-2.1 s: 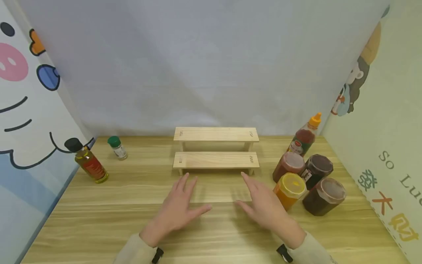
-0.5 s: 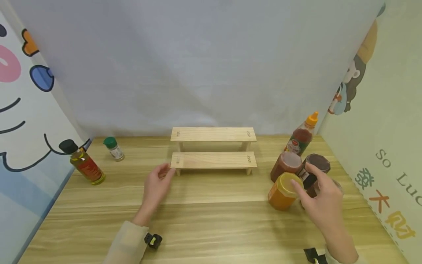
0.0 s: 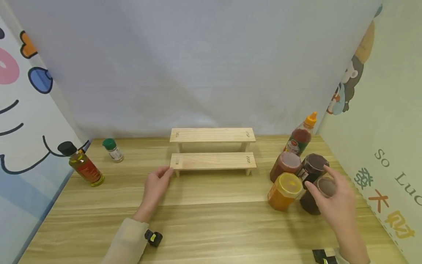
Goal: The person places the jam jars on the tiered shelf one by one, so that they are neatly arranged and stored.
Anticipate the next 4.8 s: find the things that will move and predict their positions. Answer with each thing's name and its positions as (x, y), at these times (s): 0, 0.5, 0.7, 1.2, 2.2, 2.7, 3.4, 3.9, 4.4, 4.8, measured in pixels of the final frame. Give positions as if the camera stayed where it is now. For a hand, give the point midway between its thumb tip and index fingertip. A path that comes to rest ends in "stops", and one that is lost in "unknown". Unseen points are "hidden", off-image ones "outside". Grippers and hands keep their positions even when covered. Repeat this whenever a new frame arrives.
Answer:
dark red jam jar: (318, 196) (318, 196) (318, 196) (318, 196) (321, 196) (321, 196) (325, 194) (328, 188) (330, 178) (315, 162)
right hand: (306, 173) (316, 179) (317, 180) (315, 187) (311, 190) (309, 191) (315, 187) (317, 180) (320, 172) (305, 158)

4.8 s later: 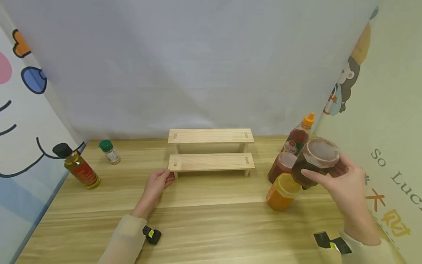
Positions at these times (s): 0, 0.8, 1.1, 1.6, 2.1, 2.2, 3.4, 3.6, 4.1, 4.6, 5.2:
dark red jam jar: (315, 163) (256, 150) (244, 147) (224, 143) (214, 134) (212, 133) (195, 123) (192, 122) stops
right hand: (304, 158) (248, 146) (236, 144) (219, 139) (209, 131) (207, 129) (190, 120) (188, 119) (189, 121) (198, 127) (206, 138)

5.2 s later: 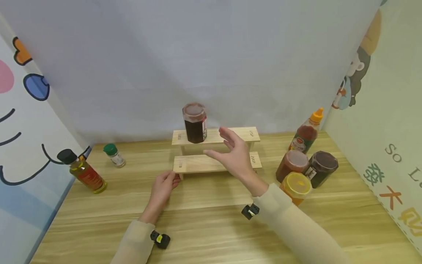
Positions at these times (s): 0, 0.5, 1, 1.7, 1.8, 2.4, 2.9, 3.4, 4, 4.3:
right hand: (210, 138) (224, 148) (239, 157) (266, 165) (271, 167) (288, 177) (291, 182) (289, 186) (286, 187) (286, 188)

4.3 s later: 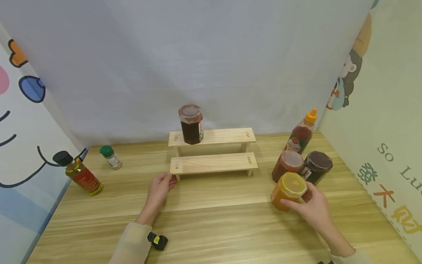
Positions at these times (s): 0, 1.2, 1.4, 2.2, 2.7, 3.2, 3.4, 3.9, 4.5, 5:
orange jam jar: (288, 192) (282, 188) (279, 185) (264, 163) (253, 146) (244, 134) (240, 131) (235, 124) stops
right hand: (281, 188) (276, 182) (272, 180) (258, 159) (248, 142) (237, 130) (235, 127) (230, 123) stops

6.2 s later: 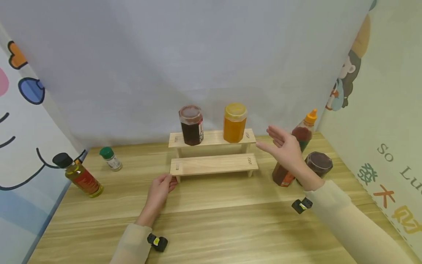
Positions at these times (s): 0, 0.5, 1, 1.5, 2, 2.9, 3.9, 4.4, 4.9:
right hand: (259, 134) (270, 148) (282, 157) (297, 157) (312, 156) (303, 167) (304, 169) (306, 168) (309, 164)

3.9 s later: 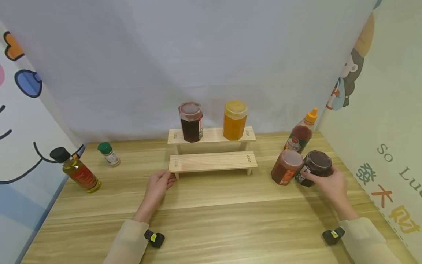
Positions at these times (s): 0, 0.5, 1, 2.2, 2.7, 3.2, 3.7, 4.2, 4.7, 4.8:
dark purple jam jar: (314, 169) (314, 169) (320, 164) (319, 148) (288, 154) (259, 158) (232, 156) (215, 155) (202, 150) (200, 150)
right hand: (303, 168) (305, 167) (308, 163) (304, 149) (276, 153) (250, 158) (227, 156) (211, 154) (198, 150) (196, 150)

